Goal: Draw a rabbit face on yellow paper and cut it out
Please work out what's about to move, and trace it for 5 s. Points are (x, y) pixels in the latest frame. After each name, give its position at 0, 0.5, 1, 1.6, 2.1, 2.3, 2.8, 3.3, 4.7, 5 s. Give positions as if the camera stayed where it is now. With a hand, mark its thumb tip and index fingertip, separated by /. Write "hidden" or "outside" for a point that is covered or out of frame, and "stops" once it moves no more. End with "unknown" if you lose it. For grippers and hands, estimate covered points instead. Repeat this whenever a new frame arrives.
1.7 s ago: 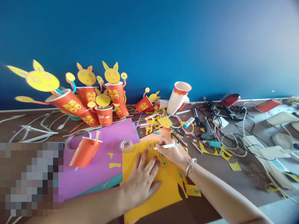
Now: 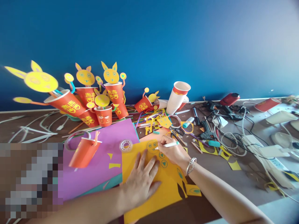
left hand: (160, 183)/(161, 163) (160, 183)/(160, 163) (160, 183)/(160, 162) (160, 183)/(160, 162) (160, 183)/(161, 162) (160, 183)/(160, 163) (160, 183)/(161, 163) (160, 183)/(161, 163) (164, 176)/(160, 163) (165, 177)/(159, 162)

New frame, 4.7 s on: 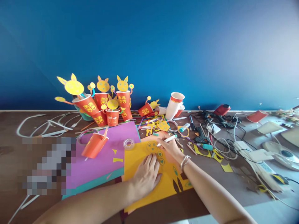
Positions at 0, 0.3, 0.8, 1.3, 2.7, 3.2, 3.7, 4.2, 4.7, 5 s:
white marker with teal end: (167, 140) (166, 142) (166, 141) (167, 141) (162, 145) stops
right hand: (158, 140)/(163, 143) (158, 142)/(162, 144) (158, 142)/(163, 144) (159, 143)/(163, 144) (154, 144)/(158, 147) (154, 145)/(158, 147) (155, 145)/(160, 147) stops

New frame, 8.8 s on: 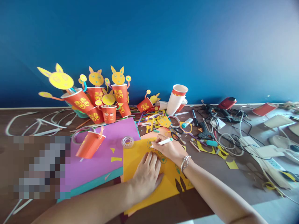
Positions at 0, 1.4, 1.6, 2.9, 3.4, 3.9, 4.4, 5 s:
white marker with teal end: (163, 142) hidden (166, 140) (167, 135) (167, 136) (167, 136) (168, 136) (166, 137)

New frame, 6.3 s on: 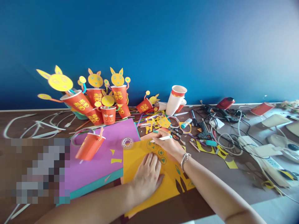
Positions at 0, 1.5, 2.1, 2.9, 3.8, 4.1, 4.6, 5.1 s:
white marker with teal end: (163, 138) (162, 139) (169, 133) (171, 136) (173, 131) (175, 134) (173, 133) (167, 136)
left hand: (163, 173)/(159, 161) (163, 173)/(159, 161) (163, 173)/(159, 160) (165, 175)/(159, 157) (149, 148)/(152, 145) (153, 134)/(157, 131) (159, 133)/(159, 132) (160, 137)/(162, 137)
right hand: (154, 138)/(158, 140) (152, 140)/(156, 142) (163, 127)/(165, 134) (162, 131)/(165, 138) (170, 126)/(165, 129) (167, 129)/(170, 133) (173, 125)/(174, 132) (169, 128)/(171, 136)

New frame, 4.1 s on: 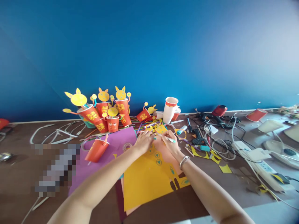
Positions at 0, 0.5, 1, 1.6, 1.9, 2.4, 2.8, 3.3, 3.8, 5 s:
white marker with teal end: (168, 139) (166, 138) (161, 141) (148, 131) (149, 134) (149, 134) hidden hidden hidden hidden
yellow paper sheet with drawings: (150, 175) (150, 175) (150, 175) (150, 175) (150, 175) (149, 174) (155, 161) (163, 119) (153, 109) (111, 130)
black-handled scissors: hidden hidden hidden (170, 137) (170, 137) (173, 141) (171, 130) (190, 115) (178, 115) (149, 144)
left hand: (151, 140)/(154, 137) (155, 138)/(156, 138) (156, 142)/(158, 142) (140, 136)/(141, 134) (147, 144)/(145, 143) (148, 144)/(145, 143) (148, 132)/(144, 136) (134, 125)/(133, 124) (144, 143)/(149, 137) (137, 134)/(136, 132)
right hand: (162, 135)/(165, 138) (166, 131)/(168, 137) (163, 134)/(165, 141) (173, 139)/(171, 136) (175, 140)/(171, 135) (182, 143)/(177, 142) (170, 138)/(168, 133) (179, 122)/(182, 115) (169, 118)/(173, 116) (143, 150)/(144, 147)

